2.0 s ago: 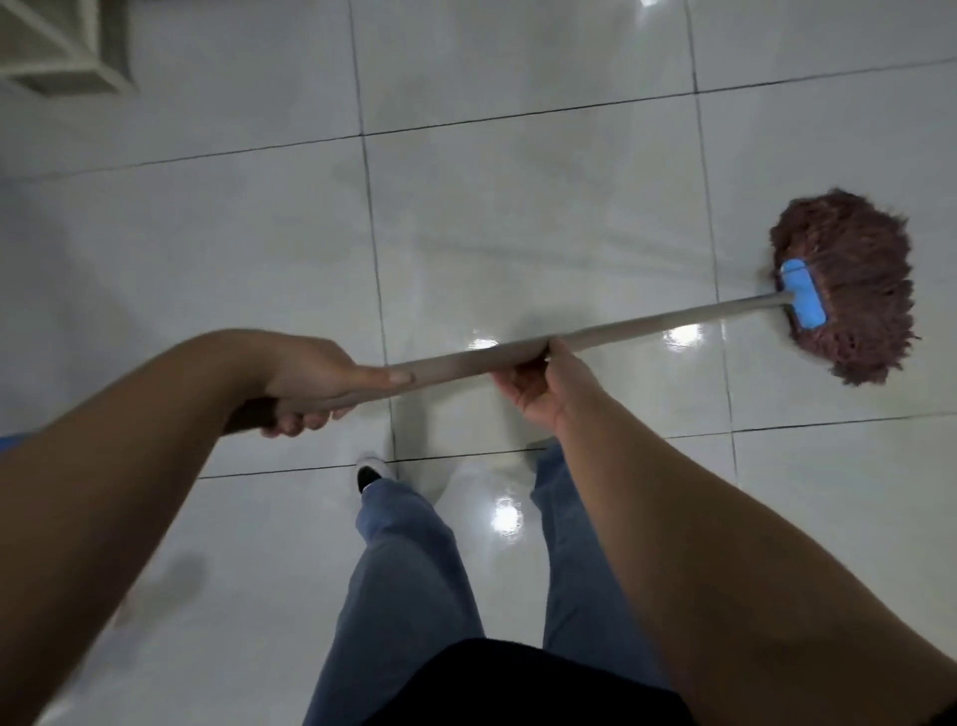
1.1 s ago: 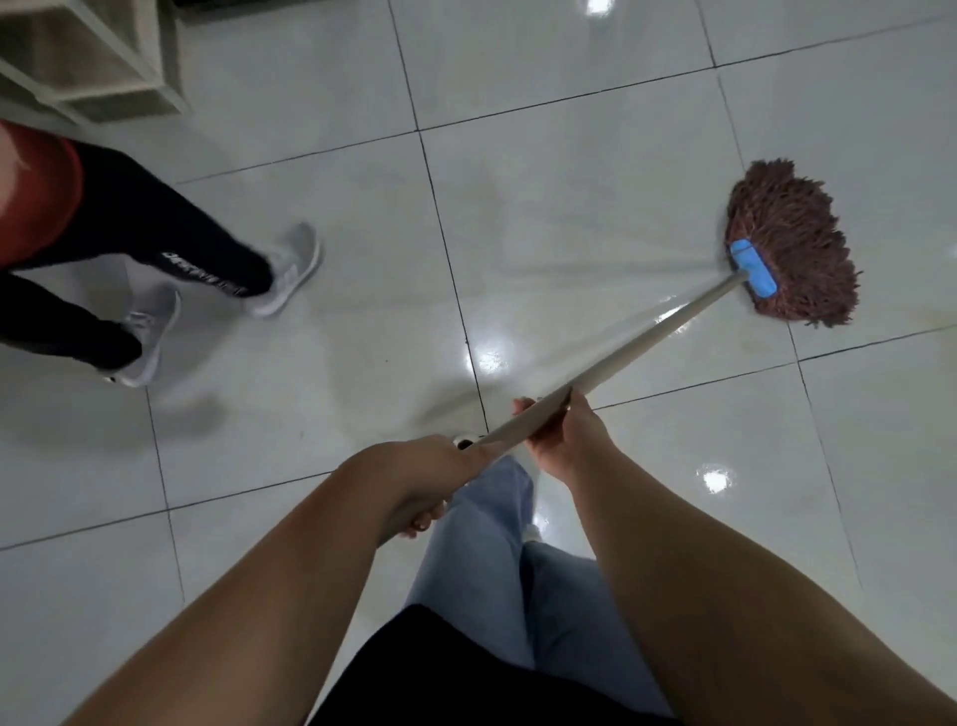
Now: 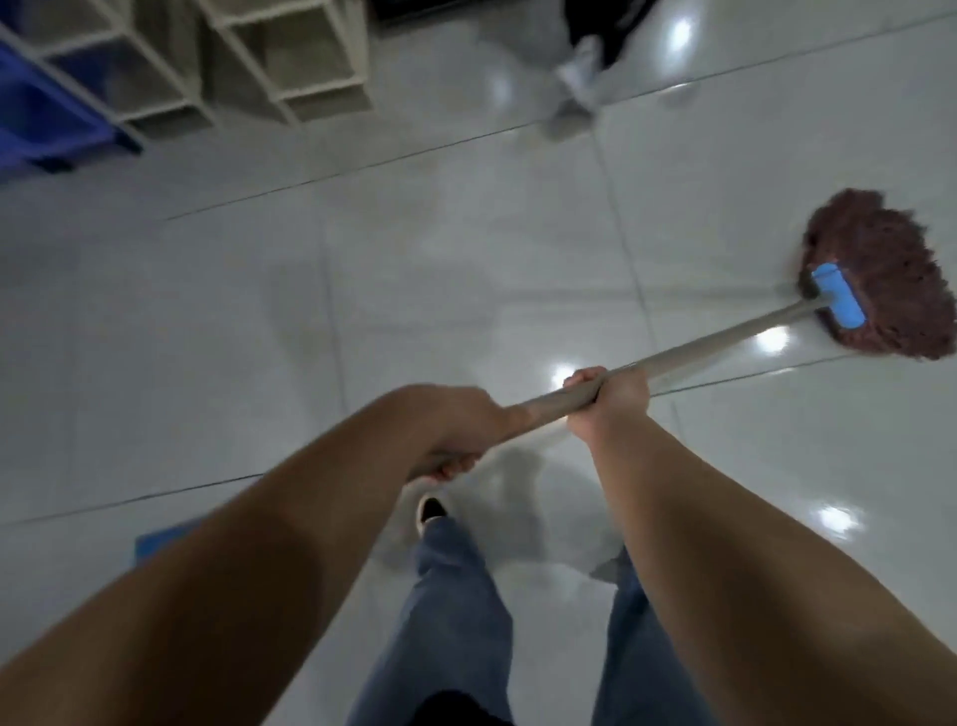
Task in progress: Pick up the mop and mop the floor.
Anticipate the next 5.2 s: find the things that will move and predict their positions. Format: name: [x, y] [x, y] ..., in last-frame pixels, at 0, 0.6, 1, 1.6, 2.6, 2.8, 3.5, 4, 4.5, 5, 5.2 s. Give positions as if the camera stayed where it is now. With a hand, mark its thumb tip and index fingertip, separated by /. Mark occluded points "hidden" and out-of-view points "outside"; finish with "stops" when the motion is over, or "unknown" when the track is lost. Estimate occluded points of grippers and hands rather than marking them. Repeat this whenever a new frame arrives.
red string mop with blue grip: [665, 361] [430, 370] [678, 299] outside outside outside outside outside outside outside outside
left hand: [567, 405]/[486, 455] [250, 402]/[165, 440] [535, 326]/[465, 356] outside outside outside outside outside outside outside outside
right hand: [614, 366]/[596, 371] [406, 365]/[369, 372] [613, 315]/[593, 310] outside outside outside outside outside outside outside outside

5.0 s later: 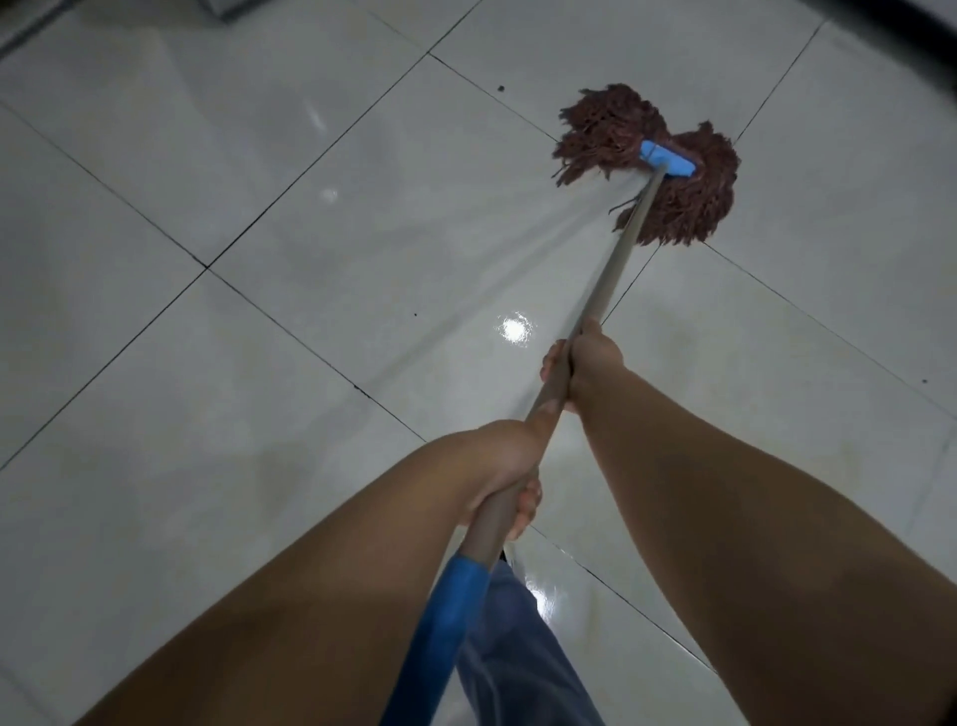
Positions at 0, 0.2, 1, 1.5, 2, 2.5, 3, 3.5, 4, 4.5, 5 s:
red string mop with blue grip: [601, 293] [542, 409] outside outside outside outside outside outside outside outside outside
left hand: [568, 402]/[538, 473] [475, 553]/[429, 655] unknown
right hand: [578, 320]/[559, 341] [512, 419]/[488, 452] outside outside [867, 484]/[851, 500] outside outside outside outside outside outside

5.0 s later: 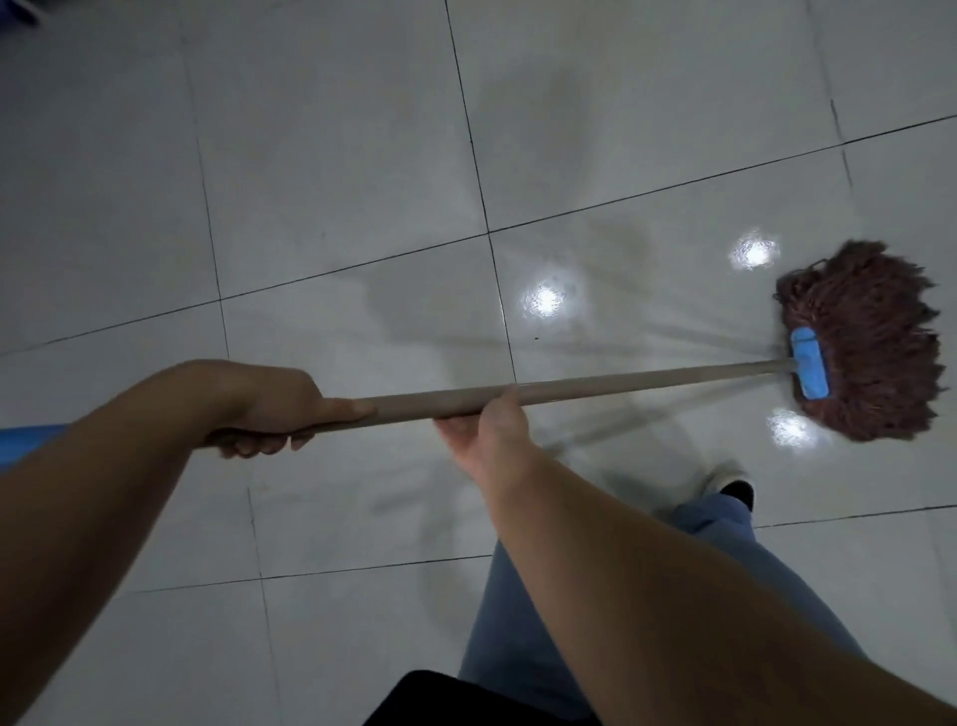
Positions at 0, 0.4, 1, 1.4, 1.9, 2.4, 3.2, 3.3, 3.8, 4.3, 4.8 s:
red string mop with blue grip: [568, 389] [843, 327] outside outside [329, 515] [401, 389] [440, 208] [343, 215] [106, 198] [518, 200] [948, 261]
left hand: [371, 410]/[287, 441] [675, 302]/[587, 317] outside [837, 432]/[768, 459] [91, 660]/outside [238, 491]/[172, 561] [316, 277]/[263, 305] [199, 267]/[137, 292] outside [369, 168]/[296, 164] [844, 233]/[760, 245]
right hand: [499, 374]/[461, 386] [753, 308]/[694, 309] outside [875, 401]/[875, 398] [290, 507]/[278, 505] [381, 393]/[362, 405] [445, 228]/[436, 243] [346, 231]/[348, 252] [113, 195]/[98, 201] [499, 199]/[481, 212] [872, 269]/[831, 251]

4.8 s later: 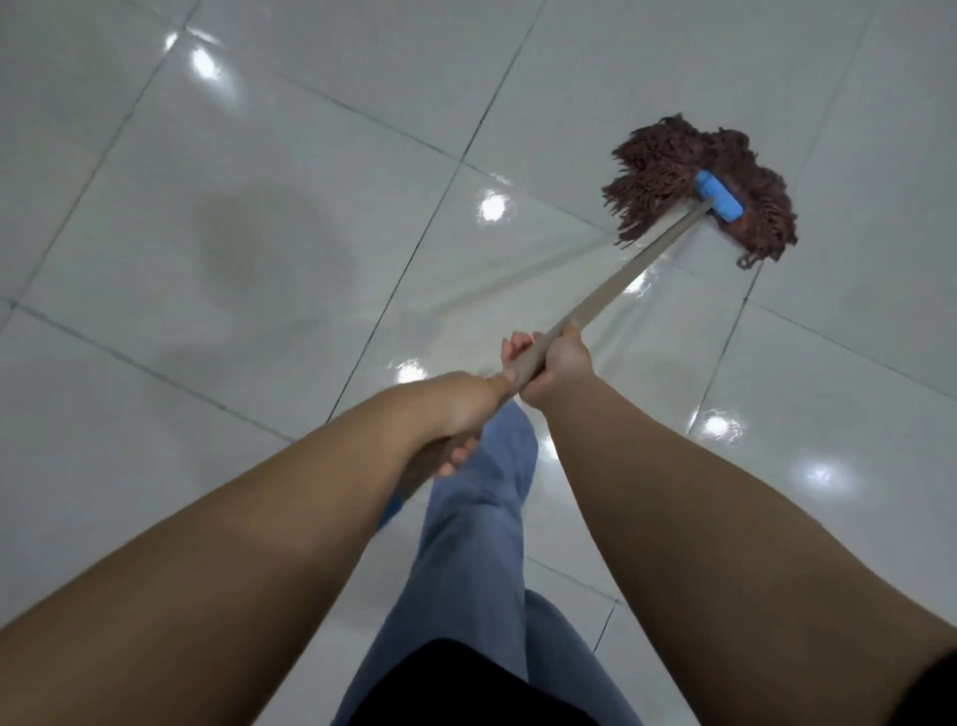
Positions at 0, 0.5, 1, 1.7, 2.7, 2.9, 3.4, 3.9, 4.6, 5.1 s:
red string mop with blue grip: [595, 304] [827, 93] outside outside outside outside outside outside outside hidden
left hand: [525, 362]/[489, 427] [780, 147]/[759, 199] outside [946, 409]/outside outside outside outside outside unknown
right hand: [563, 316]/[530, 336] [782, 127]/[756, 156] outside [936, 319]/[891, 365] outside outside outside outside unknown

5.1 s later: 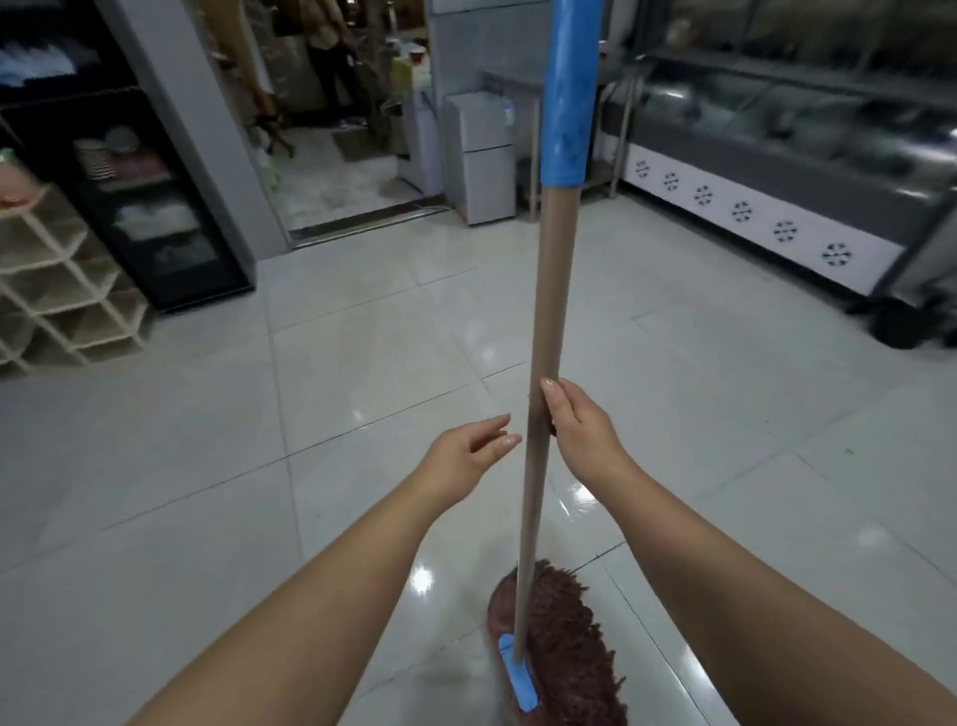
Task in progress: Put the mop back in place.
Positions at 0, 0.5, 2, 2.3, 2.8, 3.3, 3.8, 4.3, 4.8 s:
red string mop with blue grip: [537, 442] [649, 482] outside outside outside outside outside outside outside
left hand: [516, 441]/[511, 419] [685, 407]/[693, 422] outside outside outside outside outside outside outside
right hand: [542, 376]/[529, 401] [709, 330]/[705, 338] outside outside outside outside outside outside outside

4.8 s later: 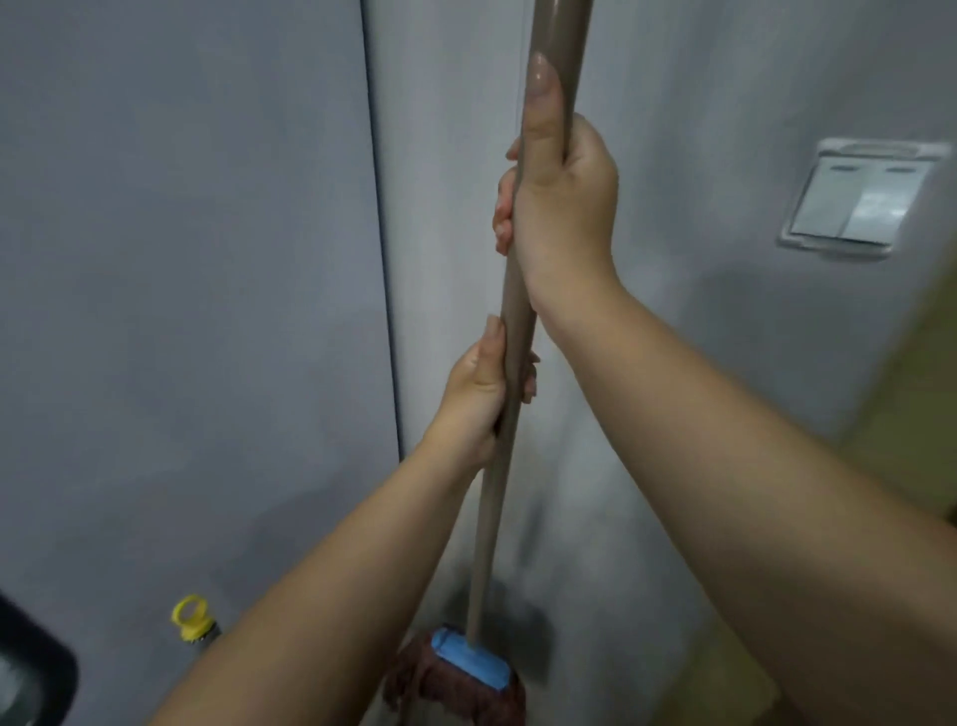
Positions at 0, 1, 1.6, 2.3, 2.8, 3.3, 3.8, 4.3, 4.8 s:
red string mop with blue grip: [514, 344] [432, 466] [473, 485] [489, 568] stops
gray broom with yellow loop: [206, 636] [206, 636] [206, 636] [206, 636] [206, 636] outside outside outside outside
left hand: [501, 317]/[536, 364] [422, 447]/[445, 457] [441, 446]/[460, 457] [283, 623]/[302, 611] outside outside outside outside outside
right hand: [535, 68]/[515, 156] [428, 368]/[422, 382] [465, 422]/[464, 445] [350, 563]/[349, 604] outside outside outside outside outside

